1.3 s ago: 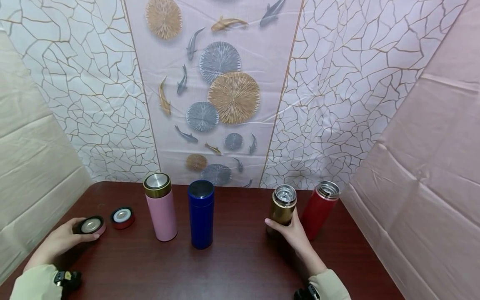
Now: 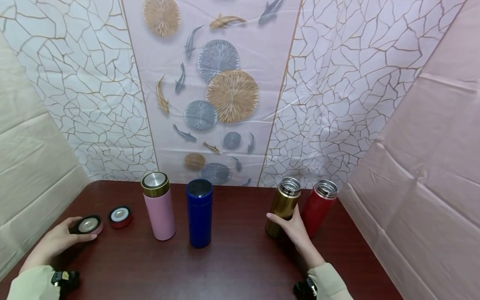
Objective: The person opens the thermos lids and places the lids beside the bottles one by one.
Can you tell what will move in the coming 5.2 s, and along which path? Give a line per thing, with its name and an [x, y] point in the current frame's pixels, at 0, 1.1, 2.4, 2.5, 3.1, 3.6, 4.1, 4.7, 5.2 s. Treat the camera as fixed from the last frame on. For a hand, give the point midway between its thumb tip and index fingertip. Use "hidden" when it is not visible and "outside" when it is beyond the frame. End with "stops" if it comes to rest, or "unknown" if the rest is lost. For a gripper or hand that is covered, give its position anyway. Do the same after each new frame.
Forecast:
blue thermos bottle: [199, 219] [199, 219] [199, 219] [199, 219] [201, 219] [203, 222] [211, 230] [219, 238] [225, 243]
blue thermos lid: [199, 190] [199, 190] [199, 190] [199, 190] [199, 190] [202, 194] [210, 200] [217, 208] [222, 212]
left hand: [96, 224] [110, 190] [170, 216] [170, 216] [175, 218] [178, 219] [183, 221] [190, 223] [192, 225]
right hand: [284, 202] [308, 198] [220, 216] [215, 217] [201, 211] [203, 214] [210, 222] [219, 231] [223, 235]

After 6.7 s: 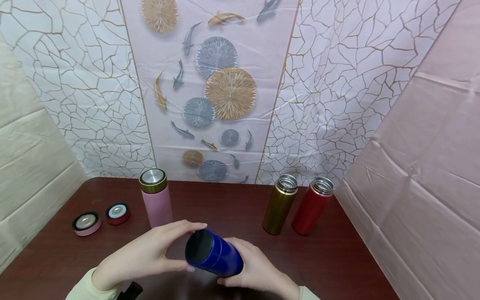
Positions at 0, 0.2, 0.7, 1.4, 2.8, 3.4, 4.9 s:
blue thermos bottle: [223, 259] [223, 265] [223, 279] [221, 270] [223, 271] [222, 264] [222, 262]
blue thermos lid: [202, 249] [199, 259] [195, 267] [192, 258] [196, 258] [195, 250] [192, 250]
left hand: [205, 246] [207, 255] [207, 267] [206, 258] [212, 259] [212, 248] [209, 245]
right hand: [223, 258] [224, 265] [227, 282] [224, 274] [225, 272] [225, 263] [222, 263]

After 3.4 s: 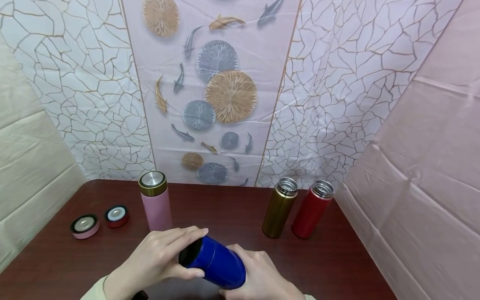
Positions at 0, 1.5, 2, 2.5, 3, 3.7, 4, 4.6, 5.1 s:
blue thermos bottle: [222, 268] [221, 266] [228, 282] [228, 280] [224, 271] [225, 260] [229, 265] [227, 269] [225, 268]
blue thermos lid: [195, 253] [191, 254] [193, 278] [193, 276] [191, 261] [194, 248] [196, 253] [192, 261] [190, 257]
left hand: [212, 251] [209, 249] [207, 286] [207, 279] [208, 260] [211, 244] [210, 257] [204, 263] [203, 255]
right hand: [225, 267] [222, 266] [223, 281] [225, 279] [223, 270] [226, 261] [227, 264] stops

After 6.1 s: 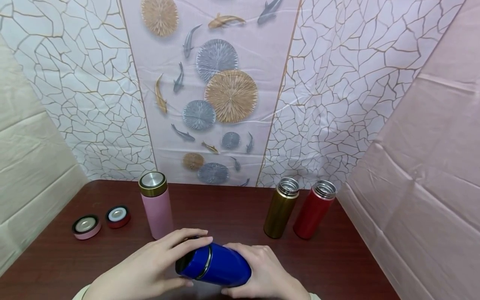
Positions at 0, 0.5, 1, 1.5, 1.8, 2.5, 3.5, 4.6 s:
blue thermos bottle: [228, 267] [228, 267] [227, 267] [226, 266] [225, 262] [226, 256] [230, 253] [232, 252]
blue thermos lid: [192, 259] [191, 260] [190, 258] [188, 253] [185, 246] [164, 225] [66, 188] [58, 218]
left hand: [209, 261] [208, 262] [206, 259] [202, 254] [199, 248] [179, 221] [80, 185] [71, 211]
right hand: [227, 266] [225, 266] [225, 266] [225, 266] [227, 263] [232, 258] [236, 255] [238, 254]

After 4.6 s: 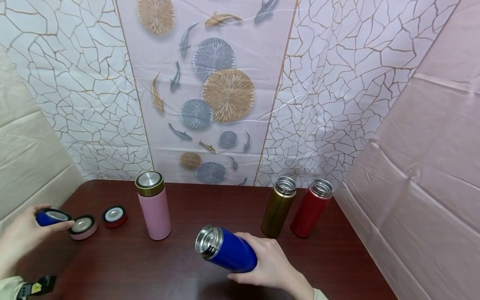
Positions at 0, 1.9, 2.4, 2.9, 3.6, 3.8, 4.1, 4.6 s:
blue thermos bottle: [229, 251] [230, 251] [233, 247] [235, 245] [236, 243] [237, 242] [243, 232] [244, 222]
blue thermos lid: [53, 218] hidden hidden [46, 250] stops
right hand: [235, 253] [236, 253] [238, 249] [241, 246] [241, 245] [242, 243] [243, 232] [242, 217]

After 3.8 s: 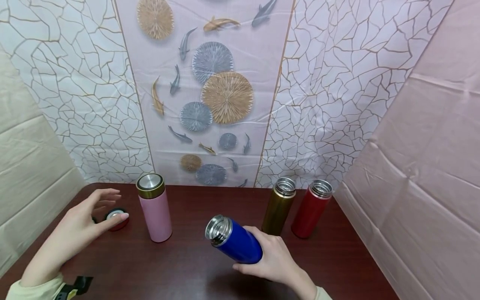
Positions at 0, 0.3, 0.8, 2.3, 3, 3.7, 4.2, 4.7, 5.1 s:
blue thermos bottle: [237, 242] [243, 232] [244, 222] [244, 213] [245, 203] stops
left hand: [129, 203] [138, 202] [143, 204] [143, 205] [142, 206] [144, 206] [143, 206] [141, 206] [134, 201]
right hand: [242, 244] [243, 232] [242, 218] [244, 205] [249, 197] [251, 198] [258, 202] [232, 210] [203, 209]

